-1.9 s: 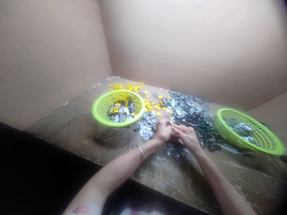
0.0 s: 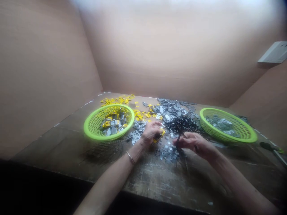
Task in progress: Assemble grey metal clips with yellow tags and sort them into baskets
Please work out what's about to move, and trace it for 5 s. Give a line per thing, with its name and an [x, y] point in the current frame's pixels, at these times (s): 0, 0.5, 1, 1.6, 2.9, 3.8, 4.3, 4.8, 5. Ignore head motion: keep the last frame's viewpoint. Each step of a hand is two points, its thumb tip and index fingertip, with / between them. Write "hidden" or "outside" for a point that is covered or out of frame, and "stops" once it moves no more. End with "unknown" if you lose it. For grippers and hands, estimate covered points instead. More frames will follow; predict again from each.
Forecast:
grey metal clip with yellow tag: [161, 133] [161, 132] [161, 132] [161, 134] [156, 128] [162, 127] [165, 129] stops
thin dark hand tool: [180, 134] [179, 139] [176, 138] [176, 137] [159, 125] [169, 120] [173, 118] [174, 118] [173, 120]
left hand: [163, 132]/[162, 126] [162, 131]/[161, 125] [162, 131]/[161, 126] [162, 134]/[163, 128] [153, 122]/[151, 121] [164, 131]/[166, 131] [163, 128]/[166, 127] stops
right hand: [185, 140]/[186, 142] [183, 148]/[185, 145] [182, 148]/[186, 145] [183, 145]/[178, 139] [159, 135]/[159, 130] [168, 131]/[167, 129] stops

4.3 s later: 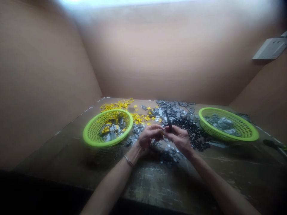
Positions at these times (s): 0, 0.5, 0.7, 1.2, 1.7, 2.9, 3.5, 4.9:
grey metal clip with yellow tag: [163, 132] [162, 132] [162, 133] [163, 133] [164, 131] [159, 135] [141, 117] hidden
thin dark hand tool: [169, 121] [169, 121] [168, 123] [170, 122] [169, 123] [172, 137] hidden hidden
left hand: [161, 131]/[164, 130] [161, 131]/[164, 130] [160, 131]/[163, 130] [161, 131]/[163, 131] [165, 134]/[166, 133] [165, 135]/[163, 137] [146, 118]/[144, 117] [162, 131]/[162, 124]
right hand: [167, 132]/[165, 131] [167, 133]/[165, 130] [167, 133]/[165, 131] [168, 133]/[166, 130] [167, 134]/[166, 132] [175, 142]/[178, 147] [175, 134]/[177, 138] [168, 118]/[168, 119]

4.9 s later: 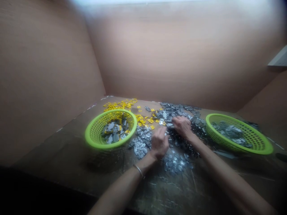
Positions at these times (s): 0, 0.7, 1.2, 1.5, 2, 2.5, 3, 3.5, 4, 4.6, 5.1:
grey metal clip: [170, 124] [175, 139] [175, 141] [176, 142] [177, 144] [169, 135] [168, 137] [168, 138] [171, 141] stops
left hand: [168, 136]/[169, 129] [175, 138]/[177, 144] [175, 137]/[175, 144] [176, 145]/[176, 147] [179, 146]/[178, 146] [172, 138]/[170, 136] [169, 140]/[168, 135] [172, 145]/[172, 137] [175, 144]/[169, 137] [172, 144]/[168, 136] [173, 143]/[170, 136]
right hand: [173, 122]/[173, 123] [178, 140]/[174, 137] [181, 141]/[178, 140] [180, 140]/[181, 144] [177, 144]/[178, 144] [184, 134]/[183, 136] [180, 142]/[179, 143] [184, 139]/[182, 138] [179, 143]/[175, 133] [177, 146]/[172, 138] [178, 145]/[176, 146]

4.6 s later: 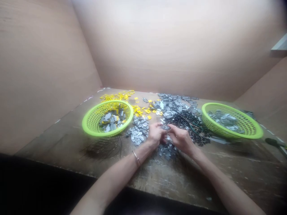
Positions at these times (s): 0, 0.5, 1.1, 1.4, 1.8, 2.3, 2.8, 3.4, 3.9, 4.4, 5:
grey metal clip: [165, 128] [166, 129] [167, 130] [167, 131] [165, 132] [165, 131] [164, 130] [167, 128] [171, 130] [166, 124] [163, 127]
left hand: [167, 131]/[164, 124] [168, 130]/[166, 124] [170, 135]/[169, 131] [169, 134]/[169, 129] [168, 127]/[168, 129] [167, 126]/[168, 127] [167, 134]/[168, 130] [169, 128]/[169, 123] [172, 132]/[173, 133] [168, 127]/[169, 123] [166, 127]/[165, 127]
right hand: [172, 133]/[167, 126] [172, 132]/[170, 133] [172, 132]/[171, 133] [171, 132]/[170, 133] [171, 132]/[169, 133] [170, 130]/[169, 130] [170, 138]/[162, 135] [171, 130]/[168, 128] [171, 129]/[173, 131] [181, 131]/[180, 131] [173, 137]/[174, 136]

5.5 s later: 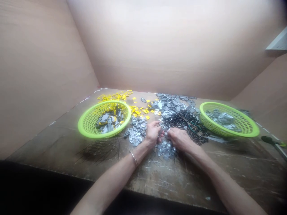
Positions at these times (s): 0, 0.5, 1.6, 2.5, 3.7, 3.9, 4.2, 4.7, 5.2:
left hand: [163, 126]/[161, 122] [161, 126]/[159, 122] [164, 129]/[160, 122] [167, 131]/[167, 121] [170, 131]/[171, 126] [165, 124]/[168, 127] [164, 126]/[163, 129] [161, 127]/[160, 130] [161, 127]/[160, 129]
right hand: [170, 136]/[171, 138] [172, 131]/[170, 131] [168, 130]/[164, 130] [173, 127]/[172, 126] [172, 129]/[171, 132] [170, 131]/[170, 133] [168, 132]/[167, 132] [166, 133]/[164, 132] [165, 132]/[164, 132]

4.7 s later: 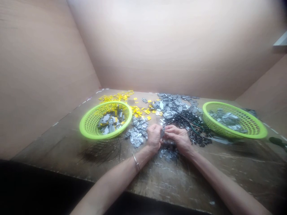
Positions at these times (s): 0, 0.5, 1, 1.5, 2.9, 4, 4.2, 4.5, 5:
grey metal clip: [162, 132] [162, 133] [165, 130] [167, 129] [165, 133] [156, 124] [151, 119] [147, 118] [147, 117]
left hand: [163, 127]/[161, 131] [163, 127]/[162, 130] [165, 125]/[167, 128] [166, 126]/[166, 129] [167, 128]/[166, 130] [159, 120]/[160, 117] [150, 116]/[151, 112] [147, 113]/[144, 108] [147, 113]/[144, 110]
right hand: [167, 134]/[166, 133] [167, 133]/[166, 133] [172, 131]/[169, 132] [172, 131]/[170, 132] [170, 131]/[169, 128] [180, 122]/[179, 118] [179, 124]/[179, 120] [167, 128]/[167, 126] [155, 131]/[155, 128]

